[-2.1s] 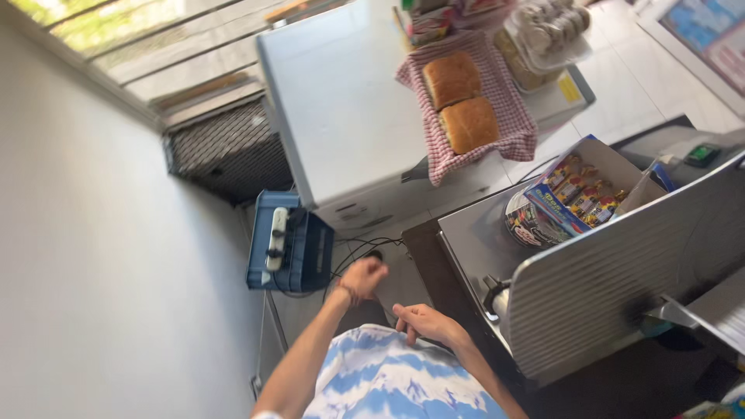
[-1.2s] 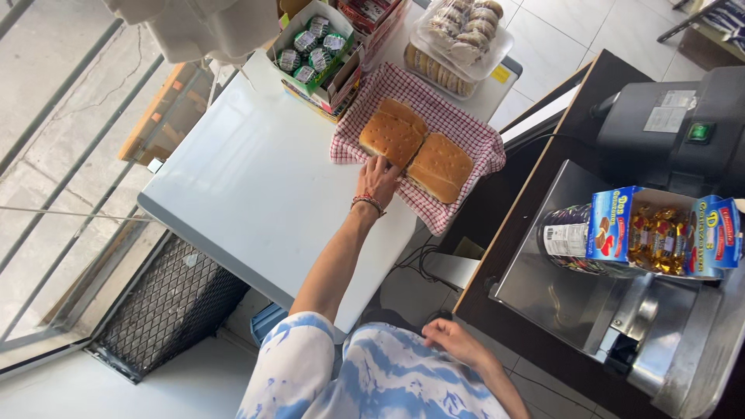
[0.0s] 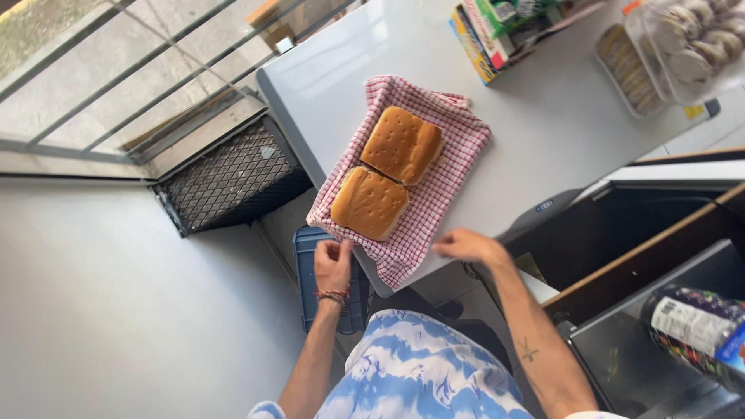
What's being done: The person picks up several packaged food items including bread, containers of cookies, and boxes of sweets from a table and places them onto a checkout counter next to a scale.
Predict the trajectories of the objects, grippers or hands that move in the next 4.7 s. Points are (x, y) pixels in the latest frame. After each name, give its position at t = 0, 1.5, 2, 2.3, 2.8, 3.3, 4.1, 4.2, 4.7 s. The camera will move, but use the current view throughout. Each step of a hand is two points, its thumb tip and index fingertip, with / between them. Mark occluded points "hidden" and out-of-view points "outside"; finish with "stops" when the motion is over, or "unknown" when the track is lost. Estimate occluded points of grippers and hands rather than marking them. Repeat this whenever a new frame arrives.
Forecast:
tray of bread with red checkered cloth: (396, 177) (416, 318) (421, 394) outside outside outside outside outside outside
left hand: (349, 242)/(341, 247) (356, 343)/(341, 320) (339, 392)/(330, 364) (356, 413)/(356, 380) outside outside outside outside outside
right hand: (433, 248)/(437, 250) (468, 263)/(470, 255) (490, 355)/(489, 335) outside/(536, 404) outside outside outside outside outside

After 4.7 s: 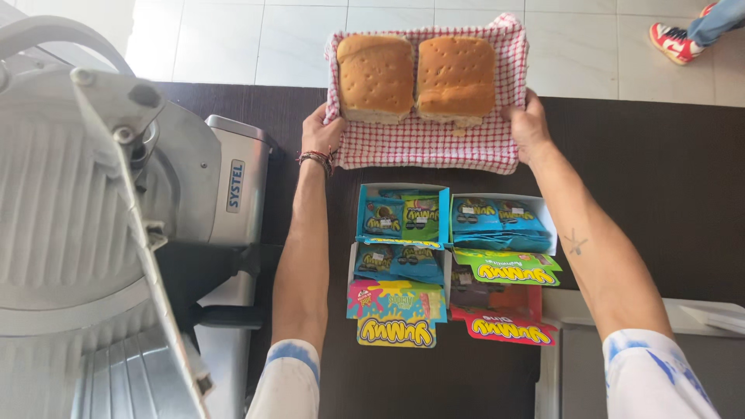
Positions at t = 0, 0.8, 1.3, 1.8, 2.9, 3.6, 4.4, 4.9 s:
tray of bread with red checkered cloth: (424, 95) (415, 136) (436, 139) (438, 144) (405, 144) (401, 149) stops
blue Yummy box with blue and green packets: (402, 216) (402, 216) (402, 216) (402, 216) (402, 216) (409, 243) (404, 246) (403, 239)
Yummy box of blue packets with green flap: (502, 230) (502, 230) (502, 230) (502, 230) (502, 230) (505, 255) stops
left hand: (344, 124)/(345, 112) (345, 158)/(339, 145) (366, 159)/(364, 143) (367, 174)/(360, 167) (328, 173)/(318, 163) (365, 266)/(363, 250) (357, 271)/(359, 254) (372, 235)/(366, 206)
right hand: (494, 113)/(501, 89) (482, 153)/(498, 141) (504, 155)/(523, 151) (508, 170)/(524, 164) (462, 177)/(480, 160) (516, 223)/(518, 220) (516, 232)/(514, 225) (522, 231)/(514, 223)

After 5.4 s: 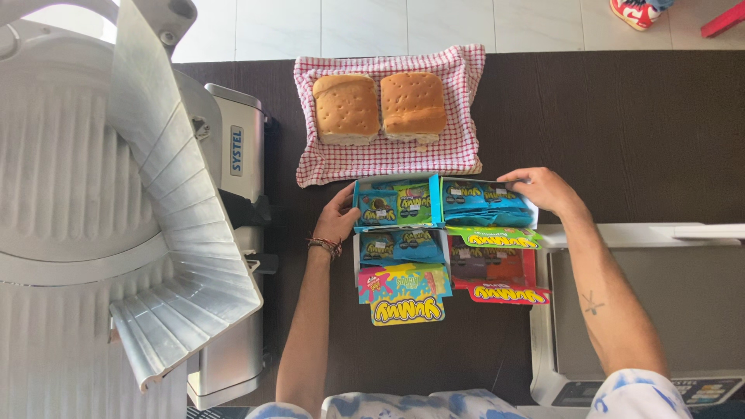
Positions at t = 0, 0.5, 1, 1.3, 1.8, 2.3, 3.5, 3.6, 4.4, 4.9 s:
left hand: (359, 213)/(355, 181) (340, 171)/(340, 166) (340, 205)/(335, 188) (348, 293)/(349, 279) (394, 371)/(408, 362) outside outside outside outside outside
right hand: (506, 186)/(500, 181) (457, 160)/(460, 148) (470, 165)/(469, 145) (531, 285)/(512, 256) (382, 414)/(370, 400) outside outside outside outside outside

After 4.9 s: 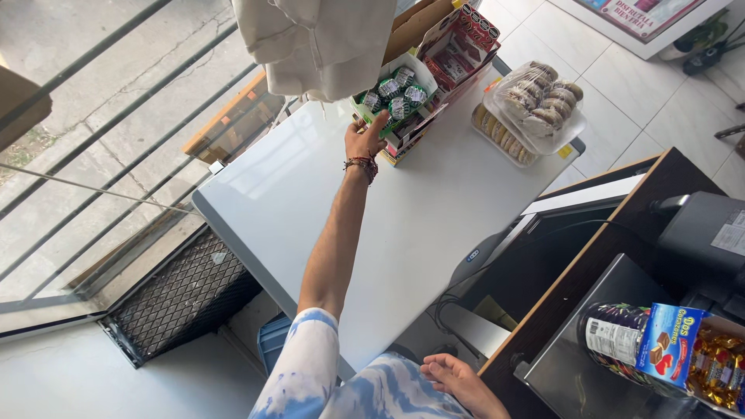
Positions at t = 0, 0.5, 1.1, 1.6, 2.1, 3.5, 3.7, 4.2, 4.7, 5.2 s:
green box of round foil-wrapped sweets: (393, 98) (339, 151) (342, 220) (345, 226) (343, 234) (410, 241) (408, 243) (408, 241) (344, 220) (327, 218)
white Mantecol display box: (413, 126) (413, 126) (400, 106) (403, 110) (429, 181) (409, 226) (407, 227) (406, 226) (342, 206) (324, 200)
yellow La Yapa box with pink-lidded tub: (399, 149) (399, 149) (399, 149) (399, 149) (399, 149) (399, 149) (399, 149) (399, 149) (399, 149) (394, 123)
left hand: (385, 111)/(368, 121) (327, 181)/(316, 187) (333, 240)/(324, 238) (335, 242)/(325, 240) (325, 249)/(320, 243) (400, 228)/(389, 213) (396, 219)/(385, 213) (395, 226)/(384, 220) (323, 223)/(325, 222) (298, 253)/(317, 252)
right hand: (430, 361)/(422, 363) (417, 344)/(410, 341) (403, 130)/(422, 148) (414, 130)/(410, 146) (453, 199)/(453, 206) (437, 238)/(435, 236) (429, 241)/(431, 241) (429, 234)/(437, 233) (360, 204)/(356, 215) (401, 152)/(420, 155)

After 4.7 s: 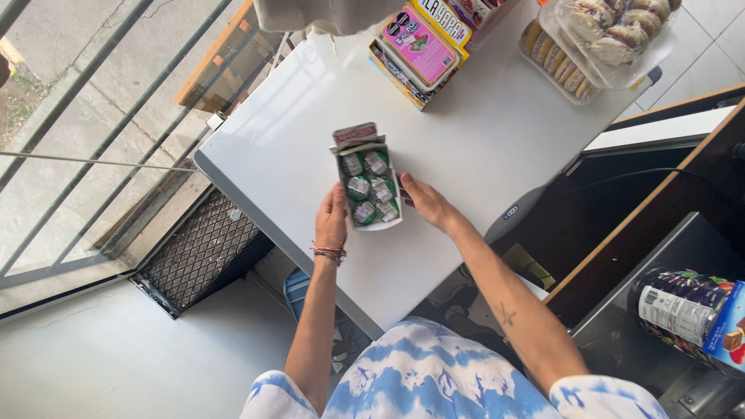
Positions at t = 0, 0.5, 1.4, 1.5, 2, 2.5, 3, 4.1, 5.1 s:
green box of round foil-wrapped sweets: (369, 186) (342, 185) stops
white Mantecol display box: (365, 171) (338, 165) stops
yellow La Yapa box with pink-lidded tub: (419, 50) (423, 54) (497, 125) (512, 131) (559, 136) (551, 138) (550, 138) (565, 128) (565, 128)
red and white box of chocolate bars: (480, 9) (480, 9) (480, 9) (480, 9) (480, 9) outside (477, 13) (441, 163) (448, 52)
clear plastic tub with purple and pink label: (489, 28) (489, 28) (489, 28) (489, 28) (489, 28) (466, 16) (451, 61) (404, 178) (430, 166)
left hand: (343, 185)/(345, 181) (318, 216)/(338, 211) (323, 230)/(321, 222) (358, 227)/(352, 219) (476, 94)/(459, 90) (466, 41)/(443, 54) (460, 86)/(449, 96) (397, 205)/(371, 183) (415, 103)/(410, 91)
right hand: (387, 167)/(381, 174) (431, 92)/(453, 93) (505, 163)/(503, 164) (510, 173)/(505, 173) (532, 173)/(529, 175) (528, 177)/(528, 179) (530, 175)/(526, 177) (449, 202)/(484, 146) (475, 102)/(488, 59)

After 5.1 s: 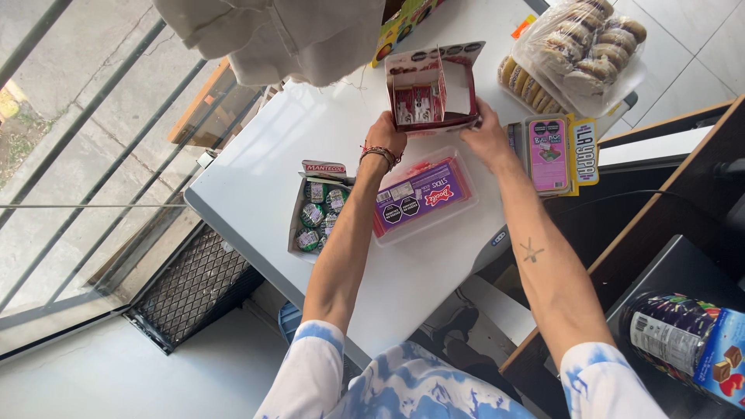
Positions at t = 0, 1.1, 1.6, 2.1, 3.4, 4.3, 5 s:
yellow La Yapa box with pink-lidded tub: (553, 156) (538, 161) (552, 190) (486, 198) (443, 221) (436, 257) (419, 291)
red and white box of chocolate bars: (432, 91) (427, 108) stops
clear plastic tub with purple and pink label: (421, 196) (422, 220) (421, 219) (416, 227) (415, 222) (416, 235) (401, 264)
left hand: (404, 136)/(398, 124) (424, 197)/(409, 197) (423, 199)/(410, 196) (403, 212)/(401, 193) (388, 249)/(367, 227) (377, 275)/(364, 262) (367, 308)/(361, 297)
right hand: (461, 136)/(472, 94) (527, 194)/(538, 192) (537, 227)/(545, 217) (509, 216)/(497, 208) (480, 211)/(489, 208) (486, 223)/(488, 212) (445, 260)/(439, 261)

